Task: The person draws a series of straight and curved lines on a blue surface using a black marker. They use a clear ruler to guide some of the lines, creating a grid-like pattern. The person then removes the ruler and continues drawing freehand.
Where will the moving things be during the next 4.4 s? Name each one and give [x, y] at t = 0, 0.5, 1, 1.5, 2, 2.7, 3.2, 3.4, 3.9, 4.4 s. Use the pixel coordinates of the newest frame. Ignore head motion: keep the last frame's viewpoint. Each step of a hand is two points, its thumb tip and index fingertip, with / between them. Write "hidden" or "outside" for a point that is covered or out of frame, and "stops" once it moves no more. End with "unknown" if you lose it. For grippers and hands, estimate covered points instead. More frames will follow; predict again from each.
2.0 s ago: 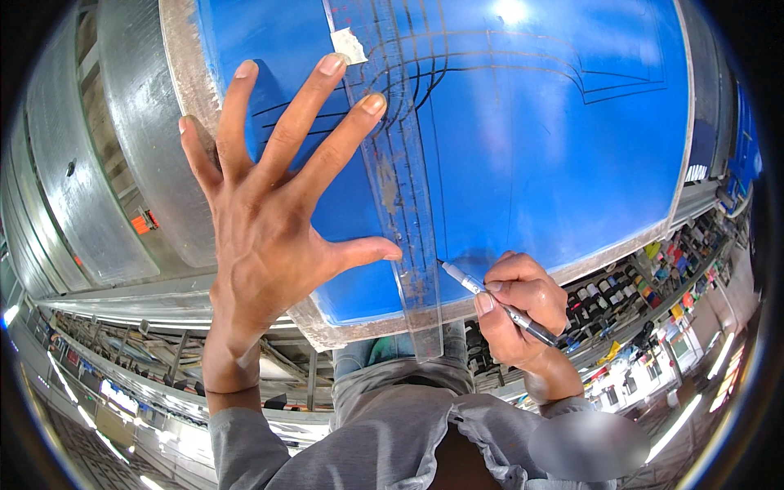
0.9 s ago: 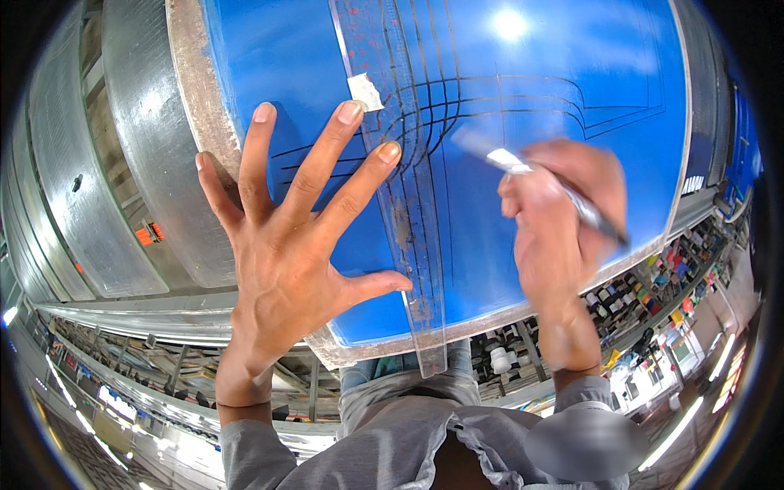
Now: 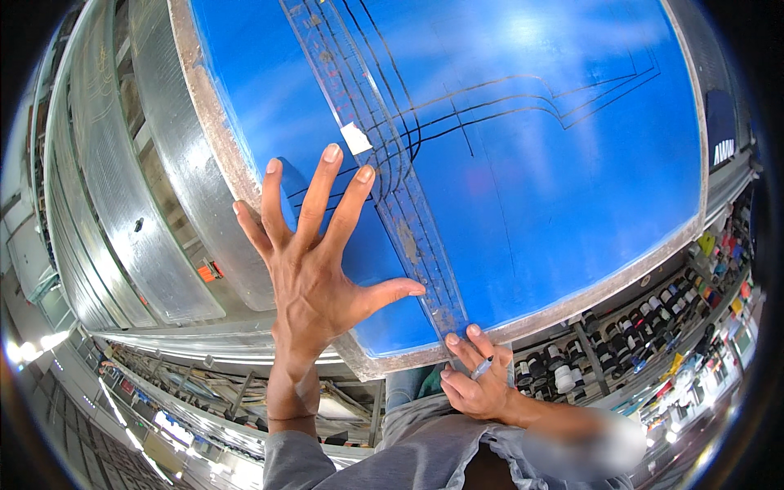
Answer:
clear plastic ruler: [381, 157] [390, 156] [392, 158] [393, 156] [373, 161] [376, 169] [397, 165] [397, 162] [389, 174] [399, 172]
black and silver marker: [481, 369] [482, 374] [483, 379] [487, 377] [478, 376] [477, 377] [489, 372] [543, 378] [517, 210] [495, 209]
left hand: [418, 292]/[368, 181] [420, 292]/[368, 180] [418, 295]/[370, 182] [419, 293]/[373, 184] [415, 295]/[364, 181] [417, 293]/[368, 183] [421, 293]/[372, 188] [421, 292]/[373, 189] [421, 300]/[371, 195] [422, 301]/[376, 198]
right hand: [449, 369]/[447, 371] [449, 372]/[447, 375] [448, 377]/[447, 376] [448, 374]/[449, 374] [442, 375]/[444, 370] [438, 377]/[440, 374] [444, 380]/[452, 374] [495, 382]/[508, 361] [507, 206]/[526, 187] [481, 204]/[502, 200]

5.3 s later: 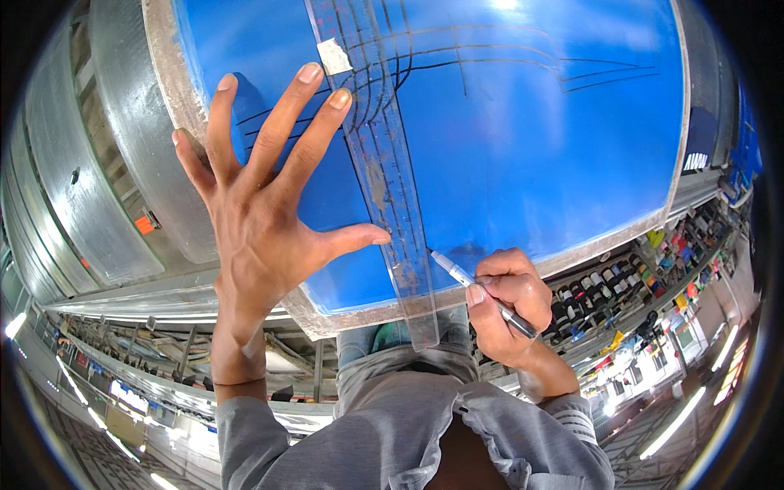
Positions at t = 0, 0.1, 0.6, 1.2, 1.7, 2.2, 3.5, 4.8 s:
clear plastic ruler: [365, 88] [366, 86] [372, 93] [364, 103] [331, 82] [333, 83] [626, 136] [664, 124]
black and silver marker: [483, 294] [484, 291] [487, 124] [612, 152] [635, 277] [718, 238] [670, 281] [670, 295]
left hand: [378, 240]/[343, 111] [380, 241]/[344, 111] [377, 240]/[343, 112] [381, 242]/[345, 115] [238, 182]/[187, 181] [395, 276]/[370, 285] [559, 259]/[546, 261] [106, 136]/[88, 135]
right hand: [471, 288]/[488, 286] [472, 281]/[488, 282] [454, 118]/[485, 132] [606, 149]/[602, 130] [619, 292]/[621, 283] [716, 241]/[710, 232] [671, 281]/[665, 272] [677, 285]/[669, 270]

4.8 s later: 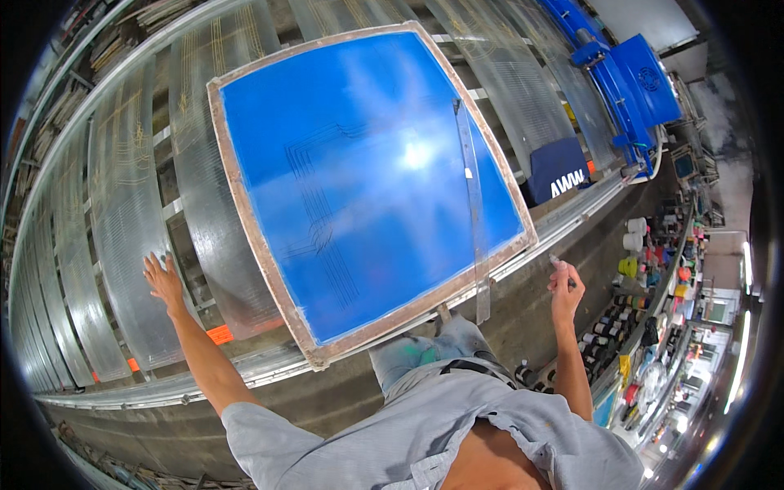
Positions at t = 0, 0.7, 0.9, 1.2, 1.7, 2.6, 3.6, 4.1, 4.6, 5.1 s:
clear plastic ruler: [474, 190] [474, 190] [474, 190] [474, 190] [474, 190] [462, 192] [486, 206] [501, 212] [459, 193] [535, 181]
black and silver marker: [565, 274] [543, 275] [541, 280] [550, 263] [578, 285] [550, 279] [546, 289] [541, 296] [486, 300] [534, 277]
small black marker cap: hidden hidden [152, 281] [199, 304] [484, 308] hidden [509, 298] [523, 313] hidden hidden
left hand: [169, 260]/[153, 255] [157, 274]/[152, 265] [152, 280]/[151, 278] [196, 306]/[188, 297] [485, 311]/[482, 304] [474, 294]/[469, 286] [511, 298]/[517, 285] [524, 315]/[523, 317] [436, 312]/[423, 302] [479, 276]/[485, 239]
right hand: [561, 264]/[553, 262] [551, 274]/[543, 271] [542, 274]/[537, 272] [546, 254]/[540, 252] [577, 283]/[577, 278] [548, 271]/[537, 264] [542, 285]/[537, 290] [539, 305]/[539, 304] [475, 290]/[470, 291] [524, 273]/[516, 266]

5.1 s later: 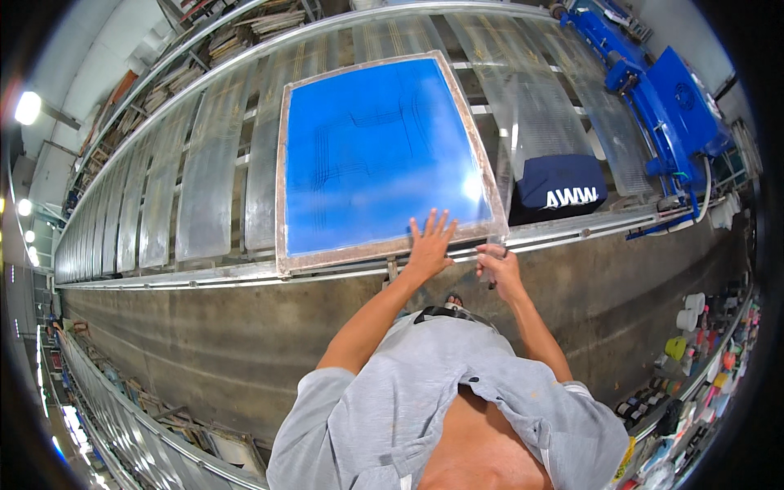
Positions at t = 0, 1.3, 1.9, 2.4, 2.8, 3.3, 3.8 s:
clear plastic ruler: [507, 171] [540, 170] [375, 131] [344, 154] [344, 164] [335, 170] [335, 170]
black and silver marker: [496, 267] [509, 273] [405, 212] [385, 241] [378, 238] [397, 228] [213, 287]
blue printing screen with metal frame: [377, 149] [212, 150] [238, 199] [247, 200] [250, 203] [242, 202] [189, 217]
left hand: [450, 261]/[455, 222] [122, 216]/[99, 207] [203, 306]/[200, 295] [192, 297]/[201, 288] [194, 298]/[202, 300] [203, 302]/[212, 301] [209, 298]/[213, 304]
right hand: [482, 257]/[479, 251] [493, 259]/[494, 252] [389, 212]/[393, 207] [370, 234]/[375, 234] [369, 237]/[376, 236] [384, 228]/[388, 230] [199, 283]/[204, 289]

